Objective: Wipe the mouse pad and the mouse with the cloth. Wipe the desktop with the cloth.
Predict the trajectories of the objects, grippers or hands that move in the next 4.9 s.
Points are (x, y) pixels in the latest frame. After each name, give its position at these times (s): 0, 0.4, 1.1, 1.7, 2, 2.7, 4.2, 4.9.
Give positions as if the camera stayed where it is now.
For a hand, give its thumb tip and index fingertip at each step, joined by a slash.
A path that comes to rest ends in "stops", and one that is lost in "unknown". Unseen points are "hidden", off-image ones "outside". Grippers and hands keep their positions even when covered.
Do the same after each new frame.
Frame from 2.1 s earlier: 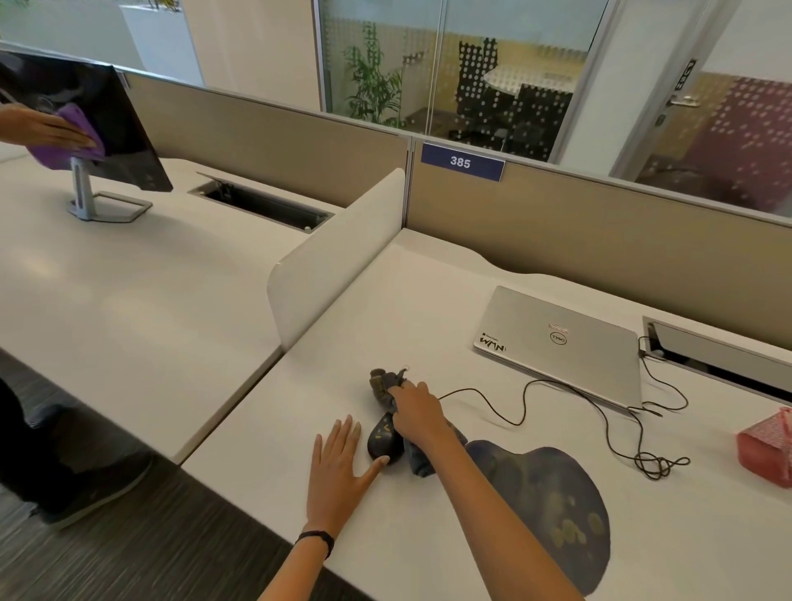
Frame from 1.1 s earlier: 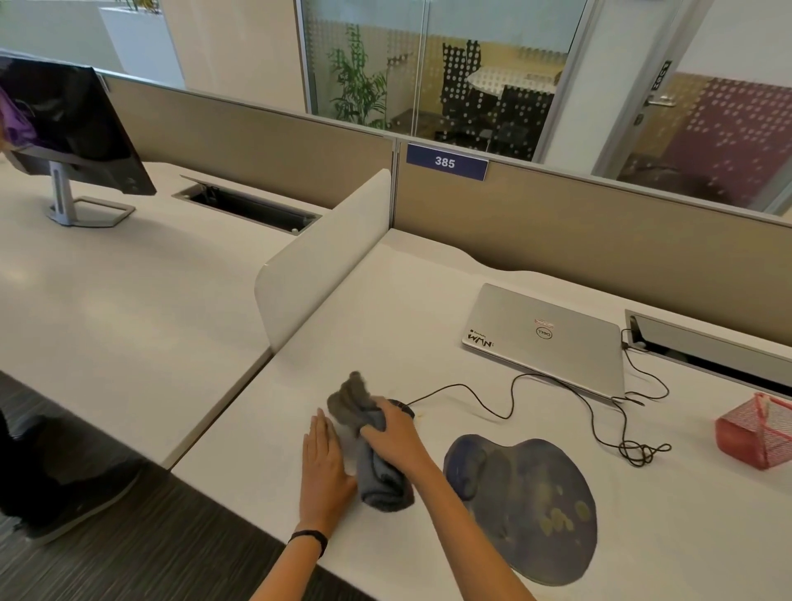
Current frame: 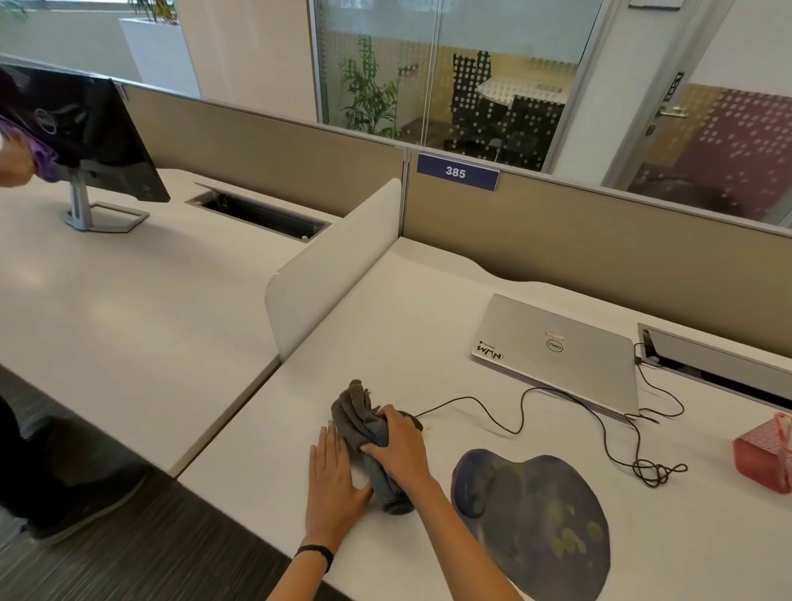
dark grey cloth: (371, 446) (375, 437) (375, 438) (406, 420) (444, 428) (577, 472) (722, 587) (722, 587)
left hand: (377, 467)/(341, 423) (382, 466)/(339, 425) (379, 468)/(370, 439) (382, 472)/(366, 433) (384, 468)/(368, 435) (387, 462)/(372, 436) (489, 497)/(482, 448) (490, 499)/(477, 444)
right hand: (359, 443)/(376, 420) (363, 429)/(378, 415) (368, 424)/(380, 401) (403, 404)/(419, 397) (438, 408)/(458, 403) (591, 460)/(567, 447) (608, 536)/(613, 523) (589, 494)/(585, 474)

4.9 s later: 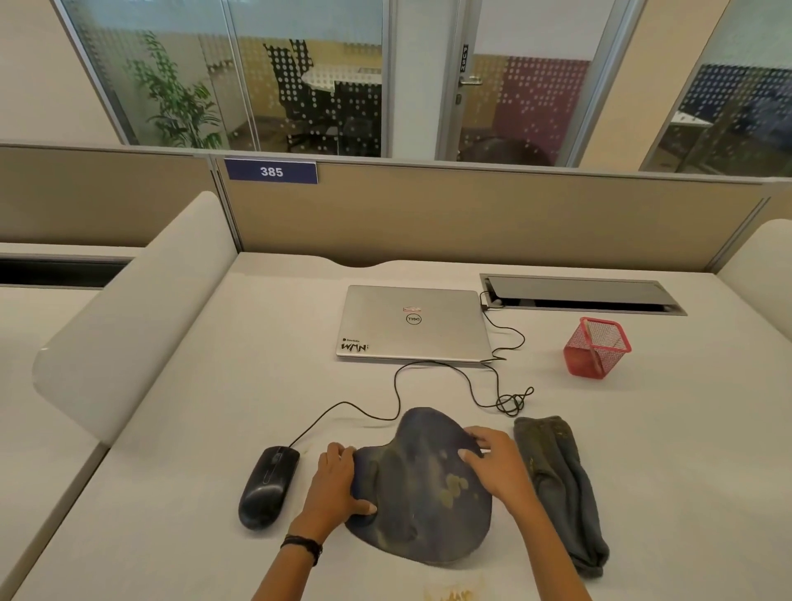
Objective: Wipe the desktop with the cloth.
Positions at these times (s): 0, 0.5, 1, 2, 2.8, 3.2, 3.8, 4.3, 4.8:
dark grey cloth: (563, 488) (563, 488) (563, 488) (550, 480) (331, 567) (234, 582) (369, 463) (461, 465) (521, 484)
black wired mouse: (269, 487) (269, 487) (269, 487) hidden (277, 468) (257, 425) (255, 432) (260, 455) (249, 460)
blue-grey mouse pad with wrist rest: (421, 487) (437, 440) (442, 388) (408, 368) stops
left hand: (381, 495)/(360, 445) (384, 454)/(372, 444) (388, 376)/(382, 362) (358, 369)/(356, 354) (290, 479)/(272, 429) (270, 424)/(246, 381) (268, 432)/(236, 382) (273, 463)/(246, 408) (310, 470)/(306, 424)
right hand: (461, 450)/(456, 432) (480, 418)/(484, 398) (510, 409)/(506, 397) (540, 471)/(564, 467) (326, 554)/(325, 515) (232, 572)/(231, 535) (376, 446)/(385, 425) (465, 445)/(486, 438) (531, 474)/(556, 469)

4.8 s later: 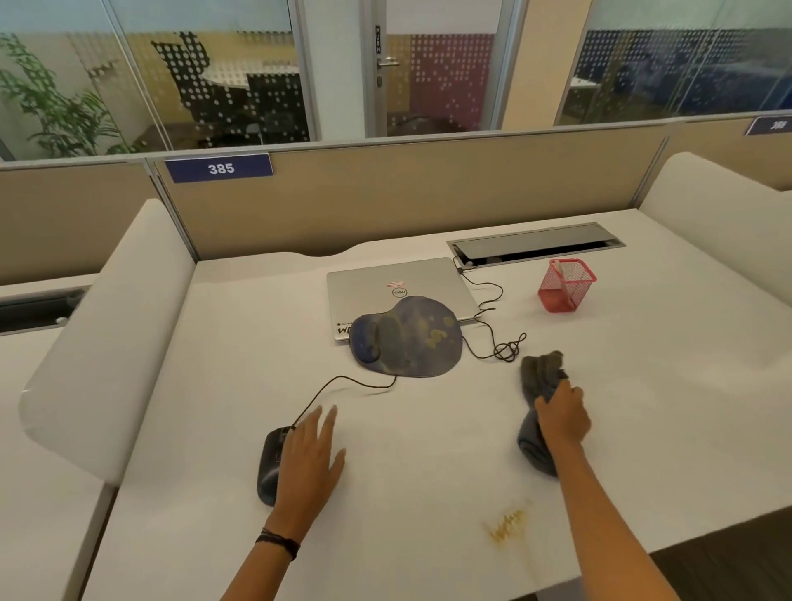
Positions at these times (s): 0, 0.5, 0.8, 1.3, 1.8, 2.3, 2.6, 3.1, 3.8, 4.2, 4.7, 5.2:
dark grey cloth: (540, 409) (587, 454) (466, 506) (496, 512) (602, 441) (712, 448) (779, 502) outside (526, 420) (584, 387) (725, 440) (747, 539)
left hand: (347, 449)/(330, 407) (408, 428)/(406, 402) (408, 413)/(408, 390) (448, 414)/(445, 389) (485, 412)/(480, 386) (522, 401)/(511, 372) (526, 403)/(513, 373) (515, 398)/(509, 369) (445, 382)/(447, 357) (446, 380)/(447, 356) (445, 379)/(448, 358) (440, 381)/(441, 359)
right hand: (543, 400)/(561, 391) (578, 430)/(592, 422) (456, 497)/(458, 471) (496, 505)/(495, 476) (601, 440)/(603, 422) (712, 451)/(723, 442) (782, 504)/outside outside (516, 410)/(512, 391) (577, 382)/(579, 367) (722, 439)/(734, 434) (743, 543)/(755, 541)

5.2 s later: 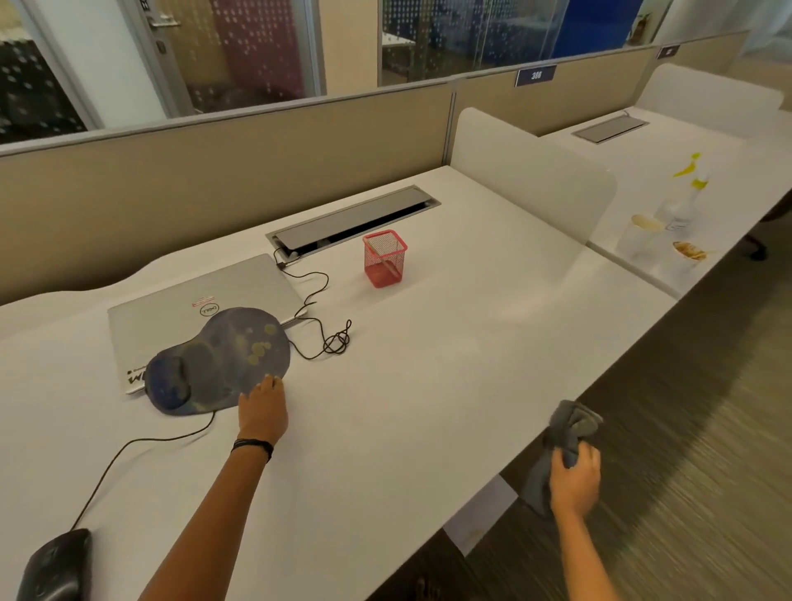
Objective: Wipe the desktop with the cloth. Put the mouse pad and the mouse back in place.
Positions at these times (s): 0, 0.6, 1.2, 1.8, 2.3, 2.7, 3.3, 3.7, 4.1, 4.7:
dark grey cloth: (559, 452) (587, 409) (530, 360) (515, 344) (505, 364) (489, 362) (485, 354) stops
blue-grey mouse pad with wrist rest: (220, 362) (220, 362) (220, 362) (220, 362) (220, 362) (220, 362) (220, 362) (220, 362) (220, 362) (238, 358)
left hand: (277, 398)/(278, 371) (439, 397)/(446, 377) (556, 332)/(540, 313) (507, 302)/(509, 300) (459, 313)/(473, 315) (435, 328)/(442, 329) (402, 335)/(396, 329) (299, 357)/(297, 350) (217, 402)/(215, 393) (170, 388)/(167, 382)
right hand: (560, 453)/(568, 448) (585, 405)/(609, 395) (530, 357)/(554, 327) (556, 325)/(562, 319) (552, 306)/(554, 305) (517, 300)/(519, 298) (499, 306)/(497, 293) (418, 315)/(409, 306) (345, 329)/(333, 324) (298, 332)/(291, 325)

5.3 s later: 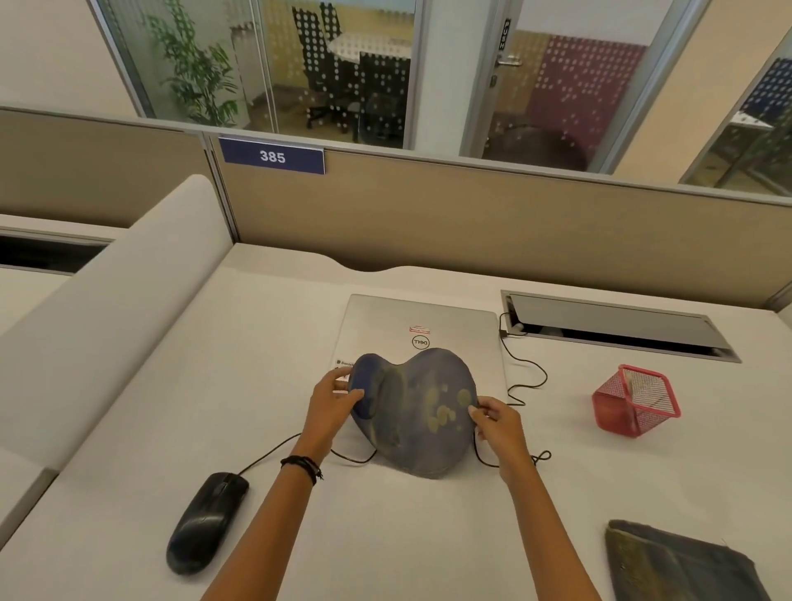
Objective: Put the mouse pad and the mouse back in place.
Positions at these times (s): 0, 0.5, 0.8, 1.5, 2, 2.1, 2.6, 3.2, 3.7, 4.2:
black wired mouse: (207, 522) (207, 522) (207, 522) (203, 522) (213, 521) (226, 522) (333, 574) (398, 583) (411, 578) (407, 578)
blue-grey mouse pad with wrist rest: (415, 410) (410, 499) (400, 579) (397, 599) stops
left hand: (359, 389)/(352, 370) (332, 475)/(333, 453) (326, 546)/(320, 522) (235, 551)/(232, 511) (226, 554)/(208, 502) (235, 555)/(216, 502) (341, 584)/(333, 537) outside/(403, 542) outside/(408, 531) (429, 597)/(400, 528)
right hand: (471, 408)/(467, 402) (488, 495)/(479, 486) (480, 569)/(471, 564) (505, 596)/(491, 561) (508, 600)/(495, 558) (506, 600)/(493, 559) (492, 596)/(494, 556) (504, 558)/(515, 515) (454, 552)/(438, 542) (447, 548)/(432, 535)

